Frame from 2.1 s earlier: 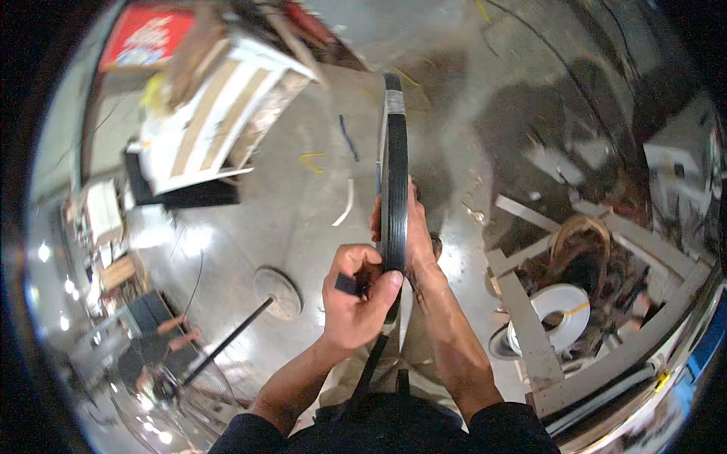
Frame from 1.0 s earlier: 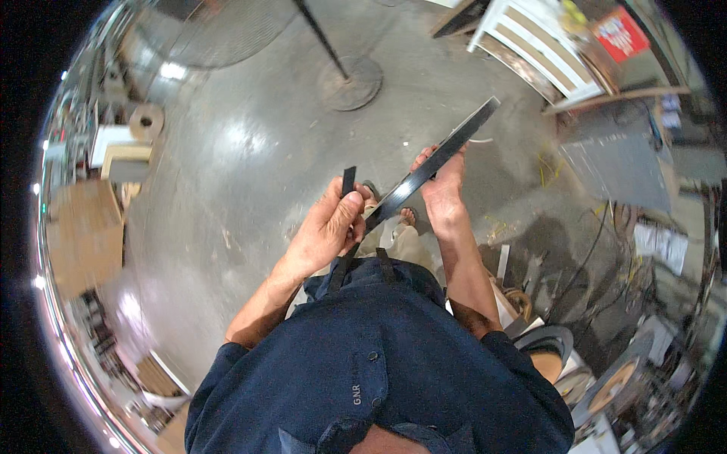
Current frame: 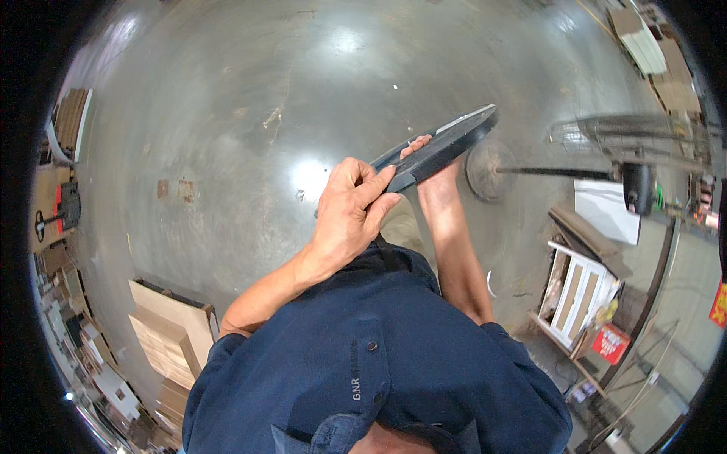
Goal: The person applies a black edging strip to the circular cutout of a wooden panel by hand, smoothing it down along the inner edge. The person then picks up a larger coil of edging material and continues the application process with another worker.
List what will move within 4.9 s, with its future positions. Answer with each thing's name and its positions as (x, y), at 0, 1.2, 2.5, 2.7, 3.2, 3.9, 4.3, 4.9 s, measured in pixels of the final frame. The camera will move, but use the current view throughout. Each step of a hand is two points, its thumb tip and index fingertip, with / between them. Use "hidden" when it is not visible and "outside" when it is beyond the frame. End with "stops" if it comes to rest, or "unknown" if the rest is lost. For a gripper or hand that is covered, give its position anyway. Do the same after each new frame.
large black edge-banding coil: (434, 153) (448, 3) (484, 240) (484, 293) (474, 348) (487, 370) (480, 372) (466, 358)
short dark edging strip: (386, 184) outside (492, 202) (503, 257) (514, 327) (522, 367) (510, 370) (485, 352)
left hand: (391, 200)/(392, 169) outside (485, 199)/(500, 205) (500, 250)/(506, 257) (499, 342)/(509, 344) (510, 374)/(515, 374) (503, 372)/(505, 372) (482, 354)/(484, 351)
right hand: (456, 137)/(434, 142) (484, 20)/(461, 8) (488, 262)/(490, 243) (482, 316)/(491, 295) (471, 359)/(480, 349) (484, 381)/(494, 372) (481, 388)/(486, 375) (474, 369)/(465, 358)

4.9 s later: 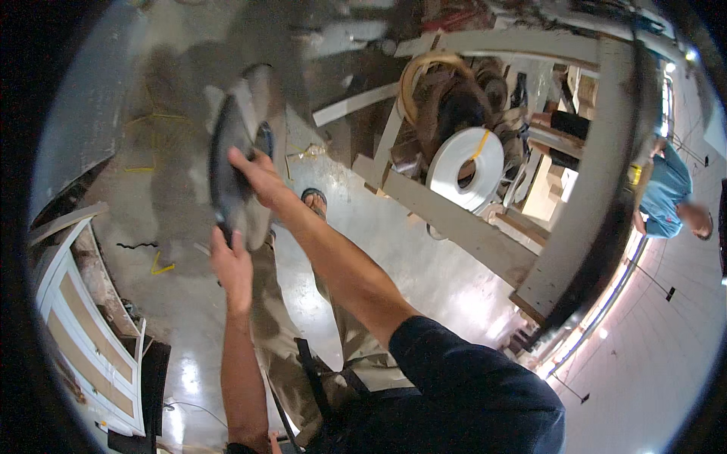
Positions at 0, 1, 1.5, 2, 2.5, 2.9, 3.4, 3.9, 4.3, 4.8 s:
large black edge-banding coil: (244, 153) (223, 161) (251, 146) (324, 112) (352, 98) (342, 97) stops
short dark edging strip: (225, 236) (182, 241) hidden hidden hidden hidden hidden hidden hidden outside
small loose black edging coil: (460, 111) (460, 111) (460, 111) (460, 111) (460, 111) (460, 111) (458, 107) (474, 103) (446, 81) outside
left hand: (235, 231)/(223, 228) (188, 232)/(188, 235) (278, 221)/(264, 210) (288, 148)/(287, 140) (306, 95)/(300, 93) (295, 169)/(290, 174) (283, 185)/(283, 189) (265, 206)/(264, 205) (259, 228)/(262, 227) outside/(227, 436)
right hand: (231, 152)/(244, 151) (186, 182)/(197, 175) (244, 162)/(252, 161) (302, 104)/(315, 108) (335, 79)/(346, 88) (435, 109)/(465, 122) (432, 113)/(450, 118) (455, 102)/(471, 111) (449, 72)/(455, 80) outside/(239, 434)

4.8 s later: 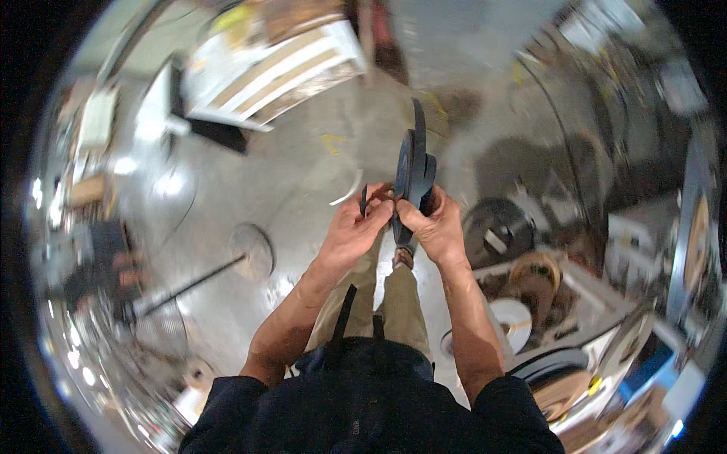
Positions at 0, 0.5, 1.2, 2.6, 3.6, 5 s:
short dark edging strip: (363, 201) (256, 387) (263, 450) (200, 425) (162, 405) (126, 361)
small loose black edging coil: (413, 182) (229, 360) (240, 443) (190, 421) (155, 397) (122, 359)
left hand: (389, 206)/(390, 191) (248, 383)/(245, 372) (252, 446)/(249, 444) (199, 424)/(199, 425) (162, 404)/(162, 405) (124, 360)/(125, 361)
right hand: (400, 203)/(404, 198) (249, 365)/(252, 353) (267, 436)/(255, 432) (207, 421)/(201, 416) (170, 399)/(170, 394) (130, 361)/(128, 356)

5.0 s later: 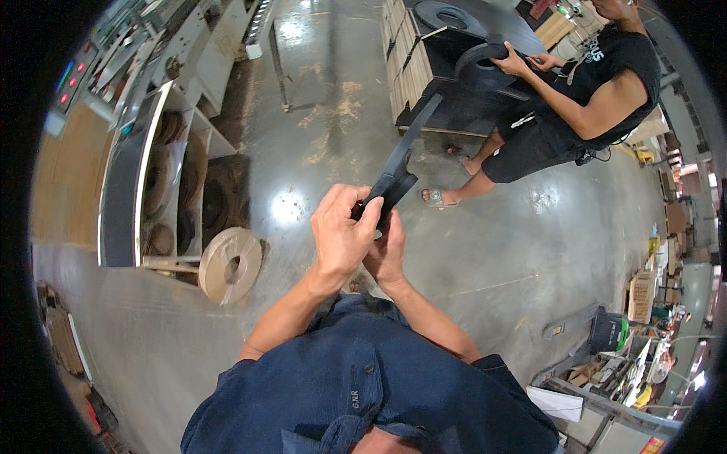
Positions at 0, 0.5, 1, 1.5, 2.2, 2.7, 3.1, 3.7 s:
short dark edging strip: (366, 204) (378, 93) (392, 59) (405, 22) (421, 27) (456, 34) (460, 39) (450, 39)
small loose black edging coil: (389, 191) (403, 92) (407, 60) (419, 30) (420, 45) (430, 42) (432, 46) (426, 50)
left hand: (377, 202)/(366, 195) (399, 78)/(397, 81) (404, 48)/(405, 50) (414, 18)/(416, 20) (430, 30)/(432, 32) (459, 37)/(462, 38) (462, 41)/(464, 41) (450, 39)/(451, 40)
right hand: (354, 225)/(374, 208) (384, 103)/(391, 101) (394, 65)/(398, 64) (404, 31)/(407, 38) (392, 43)/(395, 51) (402, 39)/(400, 51) (403, 42)/(401, 54) (398, 46)/(396, 57)

